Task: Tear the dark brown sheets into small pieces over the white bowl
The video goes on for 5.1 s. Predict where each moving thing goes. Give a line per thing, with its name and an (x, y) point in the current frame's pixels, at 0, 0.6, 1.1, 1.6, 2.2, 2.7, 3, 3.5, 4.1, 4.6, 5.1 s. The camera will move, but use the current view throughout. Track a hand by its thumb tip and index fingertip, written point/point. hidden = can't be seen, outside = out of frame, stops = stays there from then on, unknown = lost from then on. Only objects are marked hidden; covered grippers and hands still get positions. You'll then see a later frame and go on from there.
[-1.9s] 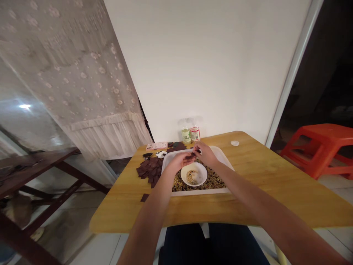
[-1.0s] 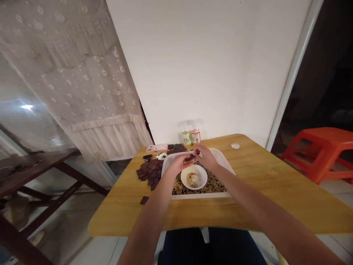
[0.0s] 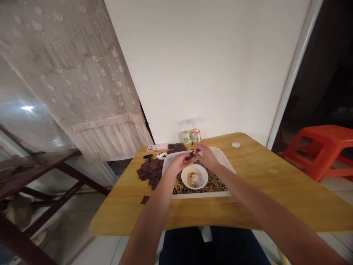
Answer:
right hand: (195, 152)/(195, 153) (195, 152)/(195, 153) (195, 153)/(195, 155) (194, 155)/(194, 157) (196, 152)/(196, 154) (196, 152)/(196, 154) (196, 153)/(195, 155) (198, 153)/(196, 154) (196, 151)/(197, 152) (195, 166)/(193, 165) (184, 133)/(190, 129)

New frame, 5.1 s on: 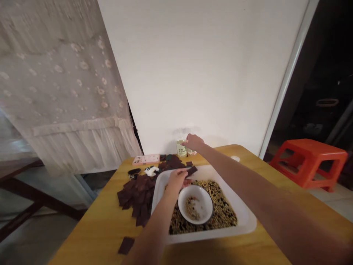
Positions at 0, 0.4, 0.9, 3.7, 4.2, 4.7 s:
pale green drink bottle: (181, 146) (181, 147) (177, 139) hidden hidden (225, 165)
right hand: (180, 145)/(187, 140) (175, 133)/(182, 133) (172, 130)/(178, 127) unknown

